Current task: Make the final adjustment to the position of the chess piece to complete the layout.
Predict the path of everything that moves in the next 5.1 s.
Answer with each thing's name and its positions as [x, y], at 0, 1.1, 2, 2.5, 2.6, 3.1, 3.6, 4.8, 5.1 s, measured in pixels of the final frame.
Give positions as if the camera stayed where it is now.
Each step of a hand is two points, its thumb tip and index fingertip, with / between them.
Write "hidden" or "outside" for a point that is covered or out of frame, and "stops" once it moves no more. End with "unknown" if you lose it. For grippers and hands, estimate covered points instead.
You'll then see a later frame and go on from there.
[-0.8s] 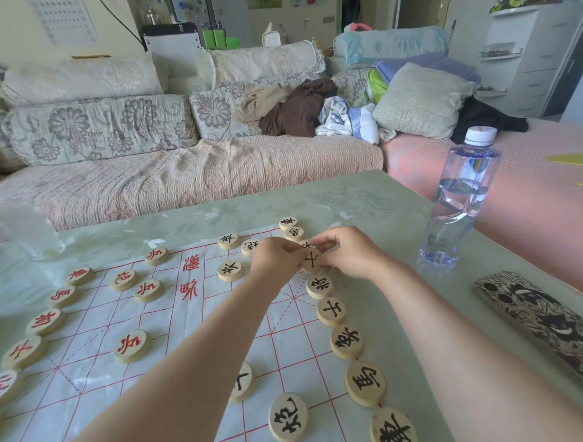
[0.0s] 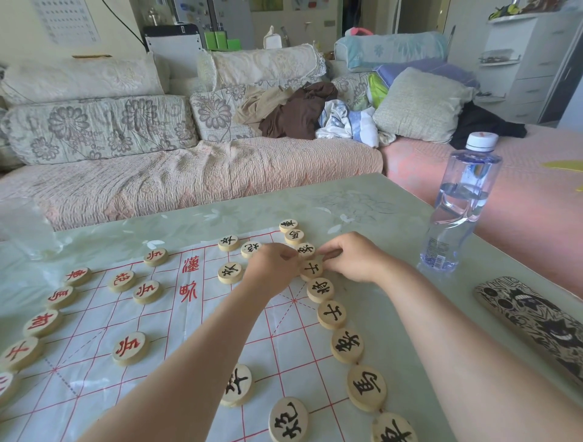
left hand: [299, 256]/[299, 254] [278, 233]/[287, 230] [285, 239]/[289, 234] [273, 223]/[280, 213] [276, 224]/[283, 217] [259, 212]/[268, 210] [218, 237]/[223, 223] [229, 242]/[220, 231] [229, 243]/[218, 227]
right hand: [321, 262]/[314, 252] [313, 234]/[297, 223] [302, 240]/[293, 224] [298, 222]/[296, 212] [295, 222]/[292, 212] [287, 213]/[280, 200] [245, 249]/[237, 237] [239, 251]/[238, 236] [241, 253]/[240, 237]

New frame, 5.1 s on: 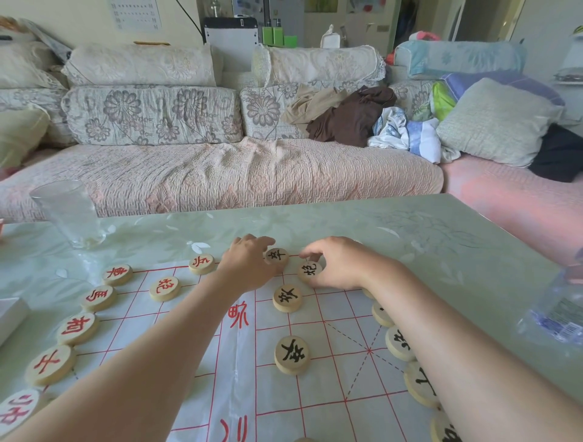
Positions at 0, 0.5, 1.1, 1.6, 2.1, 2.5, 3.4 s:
black soldier piece (卒): [288, 298] [288, 298] [289, 296] [284, 297] [283, 295] [281, 298] [278, 307]
left hand: [285, 259]/[272, 238] [279, 259]/[271, 244] [259, 283]/[276, 274] [274, 306]/[275, 285] [281, 308]/[277, 285] [275, 308]/[277, 285] [278, 376]/[288, 341]
right hand: [302, 275]/[299, 254] [290, 266]/[281, 256] [302, 292]/[273, 279] [288, 305]/[277, 281] [282, 307]/[269, 280] [292, 291]/[280, 269] [302, 367]/[276, 320]

